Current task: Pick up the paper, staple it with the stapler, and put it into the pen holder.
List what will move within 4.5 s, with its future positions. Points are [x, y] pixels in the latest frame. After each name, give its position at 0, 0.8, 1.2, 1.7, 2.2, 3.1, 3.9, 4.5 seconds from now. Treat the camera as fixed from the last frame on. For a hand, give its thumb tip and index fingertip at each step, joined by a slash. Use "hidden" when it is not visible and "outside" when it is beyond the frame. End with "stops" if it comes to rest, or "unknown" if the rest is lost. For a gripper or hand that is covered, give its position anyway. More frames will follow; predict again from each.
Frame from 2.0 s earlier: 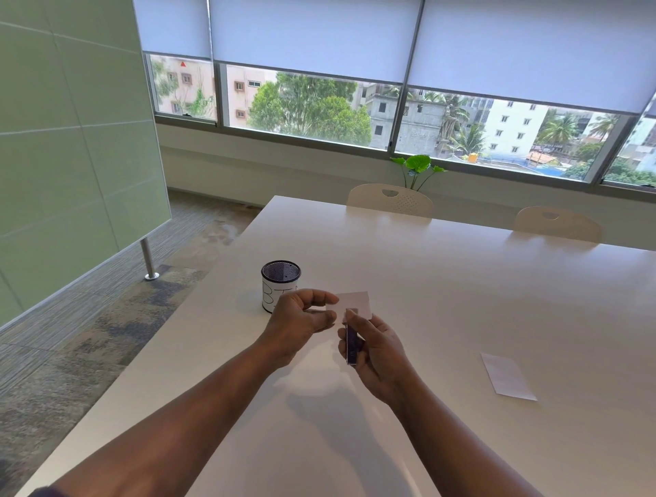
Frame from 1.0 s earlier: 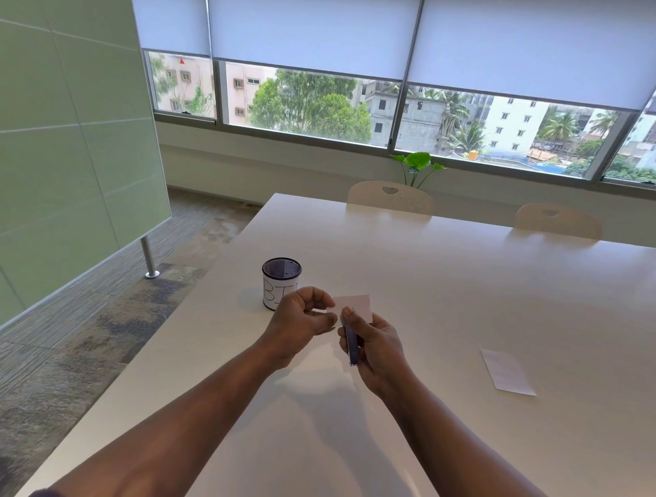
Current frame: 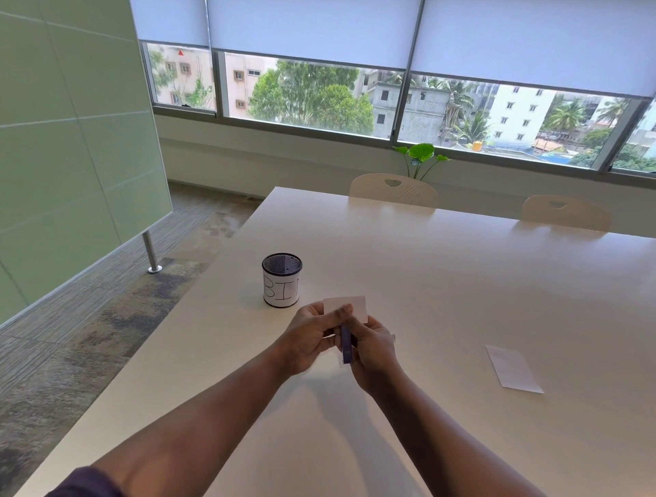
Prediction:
small folded paper: [344, 306] [349, 308] [326, 303] [322, 301] [326, 296] [362, 288] [359, 290] [352, 293]
small metal stapler: [345, 341] [348, 341] [350, 344] [347, 348] [346, 359] [348, 349] stops
left hand: [351, 309]/[355, 309] [337, 304]/[348, 307] [322, 303]/[321, 301] [323, 303]/[317, 297] [325, 301]/[320, 293] [344, 285]/[356, 281] [351, 288]/[354, 284] [353, 289]/[348, 286]
right hand: [345, 312]/[336, 310] [341, 309]/[334, 312] [338, 321]/[343, 329] [346, 330]/[354, 333] [347, 324]/[356, 325] [376, 288]/[378, 284] [373, 290]/[373, 286] [367, 291]/[367, 287]

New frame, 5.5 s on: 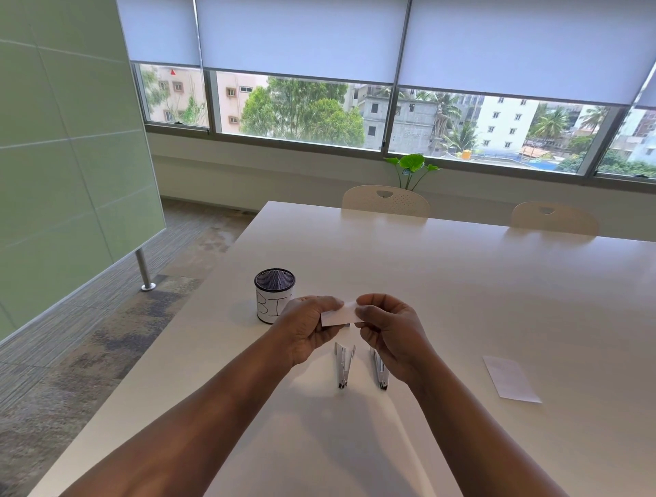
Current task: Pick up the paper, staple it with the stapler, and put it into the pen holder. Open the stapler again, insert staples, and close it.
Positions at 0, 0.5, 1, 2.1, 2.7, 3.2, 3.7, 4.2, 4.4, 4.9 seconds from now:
small folded paper: [341, 315] [343, 317] [342, 315] [342, 312] [317, 293] [277, 272] hidden hidden hidden hidden
small metal stapler: [380, 369] [380, 369] [380, 369] [380, 369] [380, 369] [380, 369] [380, 369] [380, 369] [382, 366] [386, 357]
left hand: [343, 306]/[339, 305] [345, 309]/[341, 305] [343, 304]/[338, 305] [322, 329]/[336, 300] [286, 344]/[294, 347] [262, 340]/[256, 346] [261, 343]/[255, 350] [276, 344]/[280, 348] [316, 350]/[323, 345] [370, 376]/[363, 377]
right hand: [357, 312]/[358, 305] [358, 313]/[358, 305] [358, 312]/[358, 304] [360, 318]/[356, 304] [339, 295]/[333, 290] [292, 267]/[283, 268] [303, 284]/[291, 284] [352, 330]/[342, 326] [365, 345]/[363, 329] [381, 370]/[390, 362]

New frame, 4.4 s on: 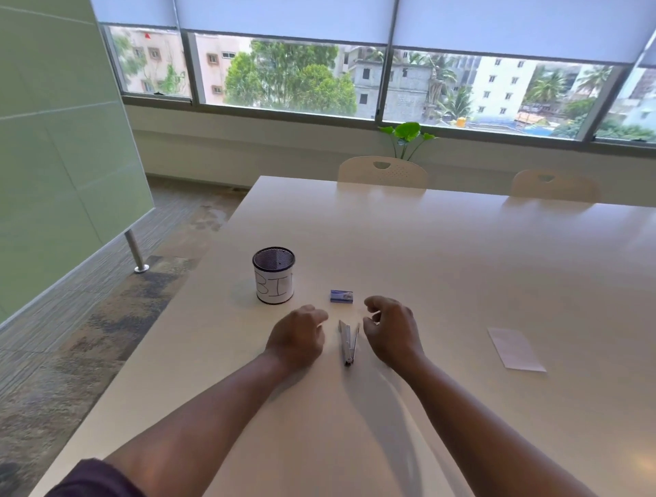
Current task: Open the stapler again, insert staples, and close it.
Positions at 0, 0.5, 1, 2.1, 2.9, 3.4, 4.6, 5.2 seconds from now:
small metal stapler: [390, 345] [396, 337] [405, 318] [398, 312] [389, 316] [378, 318] [396, 363] [397, 368]
left hand: [321, 329]/[327, 324] [377, 353]/[369, 354] [388, 304]/[380, 297] [375, 300]/[395, 302] [356, 282]/[372, 282] [349, 284]/[360, 280] [373, 325]/[391, 304] [375, 331]/[391, 319]
right hand: [371, 322]/[368, 306] [388, 347]/[397, 338] [390, 329]/[401, 305] [385, 308]/[393, 312] [400, 304]/[412, 309] [381, 336]/[387, 333] [384, 339]/[387, 317] [376, 344]/[391, 333]

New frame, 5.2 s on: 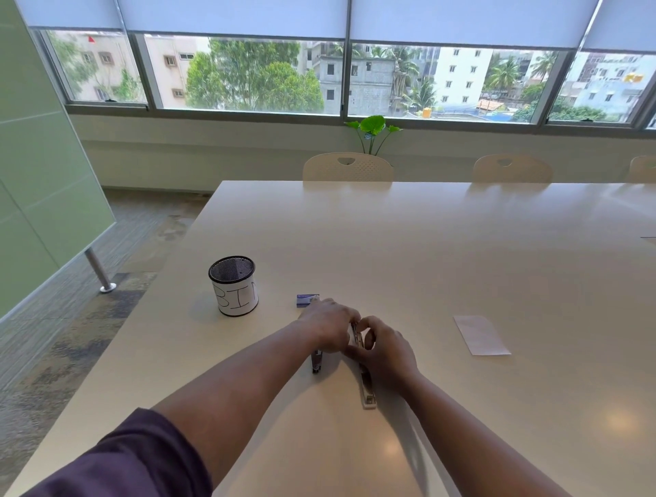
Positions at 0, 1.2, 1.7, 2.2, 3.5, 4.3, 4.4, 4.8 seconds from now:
small blue staple box: [308, 300] [308, 300] [318, 298] [321, 297] stops
left hand: [342, 333]/[357, 319] [301, 301]/[305, 286] [323, 305]/[316, 295] stops
right hand: [343, 347]/[358, 334] [376, 310]/[372, 317] [349, 296]/[352, 293] [332, 304]/[335, 294] [340, 298]/[339, 300] [336, 299]/[340, 303] [336, 300]/[339, 303] [340, 299]/[339, 297]

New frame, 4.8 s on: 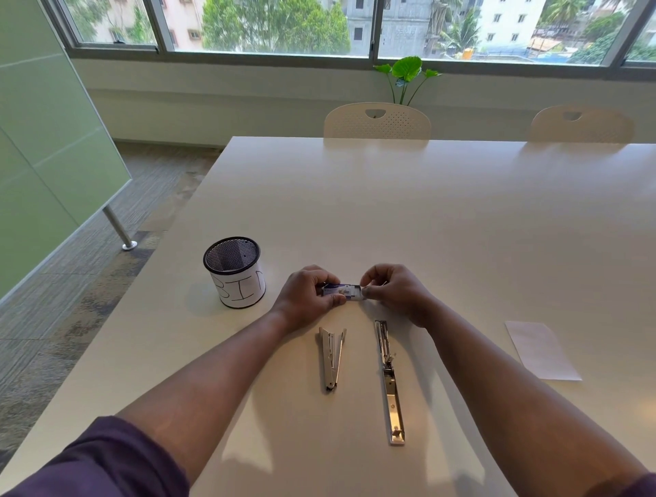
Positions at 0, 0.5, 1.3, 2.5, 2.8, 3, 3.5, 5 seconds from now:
short strip of staples: hidden hidden [356, 313] [356, 313] [356, 313] [356, 313] [356, 313] [385, 316]
left hand: [343, 299]/[338, 286] [343, 299]/[338, 286] [343, 300]/[338, 285] [342, 299]/[339, 285] [343, 299]/[338, 285] [343, 299]/[339, 285] [344, 300]/[338, 285] [382, 318]/[385, 317]
right hand: [363, 293]/[362, 290] [356, 294]/[356, 289] [368, 291]/[365, 284] [359, 291]/[358, 289] [353, 289]/[352, 289] [352, 289]/[353, 283] [354, 293]/[352, 285] [399, 329]/[397, 323]

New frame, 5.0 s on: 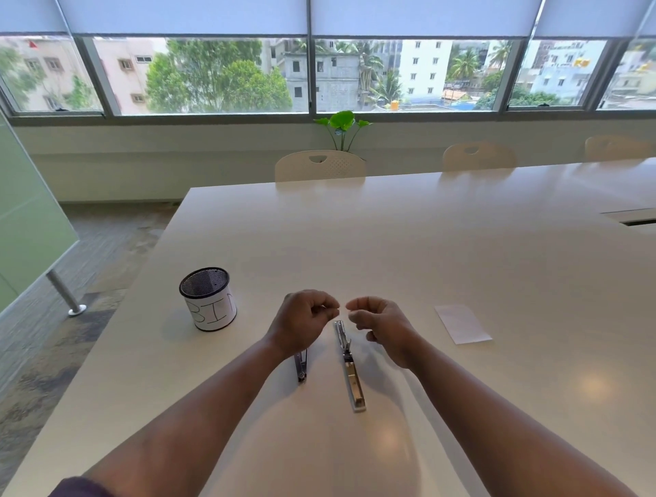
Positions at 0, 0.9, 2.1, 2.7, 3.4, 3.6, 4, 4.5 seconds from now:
short strip of staples: [337, 310] [344, 340] hidden hidden hidden hidden hidden hidden
left hand: [336, 313]/[337, 312] [344, 332]/[347, 334] [339, 336]/[345, 337] [339, 332]/[342, 323] [335, 317]/[335, 325] [347, 323]/[338, 328] [347, 334]/[339, 326] [346, 330]/[334, 317]
right hand: [351, 321]/[348, 316] [342, 356]/[351, 349] [341, 357]/[350, 351] [340, 358]/[351, 352] [350, 346]/[353, 343] [347, 346]/[350, 340] [342, 347]/[351, 333] [336, 363]/[346, 335]

